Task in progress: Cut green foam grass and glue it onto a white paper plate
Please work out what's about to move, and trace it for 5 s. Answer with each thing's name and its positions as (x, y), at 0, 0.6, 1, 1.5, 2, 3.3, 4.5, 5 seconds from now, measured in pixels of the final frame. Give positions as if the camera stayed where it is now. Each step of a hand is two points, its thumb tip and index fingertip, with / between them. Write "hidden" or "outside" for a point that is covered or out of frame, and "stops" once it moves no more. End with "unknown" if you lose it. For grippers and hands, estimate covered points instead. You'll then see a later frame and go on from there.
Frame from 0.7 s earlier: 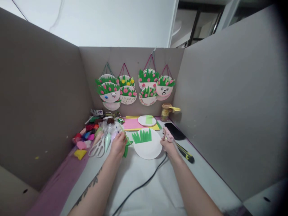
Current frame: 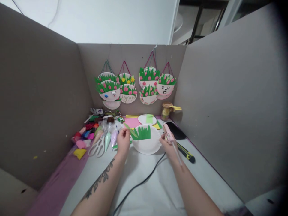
pink hot glue gun: (169, 134) (167, 134) (166, 135) (166, 136) (166, 135) (168, 135) (176, 135) (170, 136)
white paper plate with green grass: (147, 140) (146, 140) (146, 140) (146, 141) (146, 140) (144, 138) (153, 133) (147, 144)
light green grass blade: (130, 131) (133, 132) (135, 134) (136, 134) (135, 134) (136, 130) (147, 124) (140, 135)
left hand: (129, 130)/(130, 131) (132, 132)/(133, 134) (135, 135)/(136, 137) (136, 138)/(136, 140) (135, 137)/(135, 140) (139, 137)/(129, 132) (118, 131)/(115, 129) (122, 145)/(122, 143)
right hand: (160, 138)/(163, 135) (159, 139)/(162, 134) (159, 139)/(162, 136) (159, 139)/(161, 135) (158, 139)/(160, 136) (158, 138)/(162, 135) (165, 136)/(169, 130) (161, 140)/(164, 138)

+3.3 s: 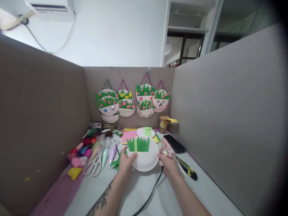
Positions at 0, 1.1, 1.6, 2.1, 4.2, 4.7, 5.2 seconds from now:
pink hot glue gun: (167, 149) (175, 149) (169, 151) hidden hidden hidden (163, 155)
white paper plate with green grass: (143, 154) (151, 149) (145, 161) (143, 168) stops
light green grass blade: (135, 145) (145, 138) (138, 151) (135, 160) stops
dark green grass blade: hidden (124, 161) (124, 161) (122, 148) (127, 155) stops
left hand: (138, 153)/(128, 146) (117, 146)/(114, 144) (121, 162)/(121, 159) (125, 153)/(122, 155) (130, 155)/(128, 154) (130, 153)/(128, 154) (128, 153)/(126, 153)
right hand: (157, 153)/(161, 149) (164, 151)/(169, 145) (161, 156)/(164, 153) unknown

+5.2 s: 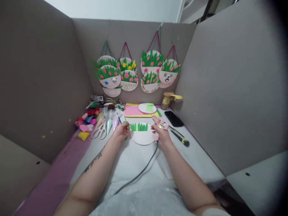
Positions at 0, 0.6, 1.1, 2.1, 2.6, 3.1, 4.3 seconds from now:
white paper plate with green grass: (143, 133) (143, 133) (142, 132) (144, 124) (142, 123) (146, 122) (145, 125)
light green grass blade: (137, 127) (137, 127) (135, 124) (136, 117) (135, 116) (137, 114) (132, 117)
dark green grass blade: (127, 124) (130, 124) (129, 123) (134, 123) (136, 125) (132, 120) (133, 120)
left hand: (129, 123)/(128, 123) (132, 125)/(129, 126) (131, 125)/(129, 126) (135, 122)/(131, 126) (135, 122)/(132, 127) (133, 120)/(133, 122) (138, 127)/(140, 129)

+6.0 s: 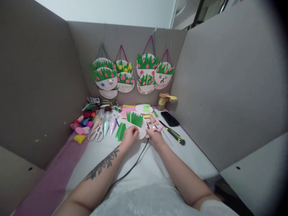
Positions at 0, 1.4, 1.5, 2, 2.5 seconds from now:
pink hot glue gun: hidden (157, 125) (159, 125) (165, 122) (166, 120)
white paper plate with green grass: (137, 126) (138, 130) (140, 128) (138, 120) (138, 119)
left hand: (138, 131)/(138, 132) (130, 127)/(126, 122) (129, 126)/(123, 121) (127, 125)/(125, 126) (129, 126)/(126, 127)

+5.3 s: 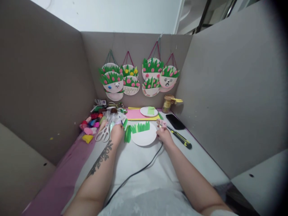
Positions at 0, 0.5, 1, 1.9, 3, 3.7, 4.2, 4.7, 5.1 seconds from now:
pink hot glue gun: (162, 125) (161, 124) (161, 124) (149, 138) (147, 141) (146, 141) (146, 142) (163, 127) (163, 127)
dark green grass blade: (125, 124) (122, 122) (129, 123) (132, 127) stops
left hand: (123, 127)/(123, 129) (119, 127)/(120, 129) (134, 128)/(131, 128) (135, 127)/(134, 127) (135, 127)/(134, 127) (133, 127)/(131, 126) (133, 126)/(131, 127) (133, 128)/(131, 128) (135, 130)/(133, 130)

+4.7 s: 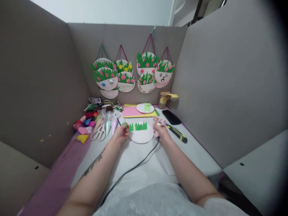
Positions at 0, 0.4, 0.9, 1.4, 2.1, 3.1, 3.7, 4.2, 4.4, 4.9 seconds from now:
pink hot glue gun: (159, 123) (159, 123) hidden hidden (160, 123) (159, 124) (159, 124) (157, 126) stops
white paper plate with green grass: (141, 133) (142, 132) hidden hidden (145, 124) (143, 125) (142, 125) (141, 126) stops
dark green grass blade: (126, 125) (126, 125) (129, 114) (141, 114) (139, 117) (140, 118) (141, 118) hidden hidden hidden
left hand: (129, 125)/(127, 125) (132, 128)/(130, 128) (134, 117)/(132, 117) (145, 119)/(144, 122) (143, 124)/(144, 125) (143, 124)/(144, 126) (143, 125)/(145, 126) (142, 128)/(143, 130) (141, 130)/(143, 131) (139, 132)/(142, 132)

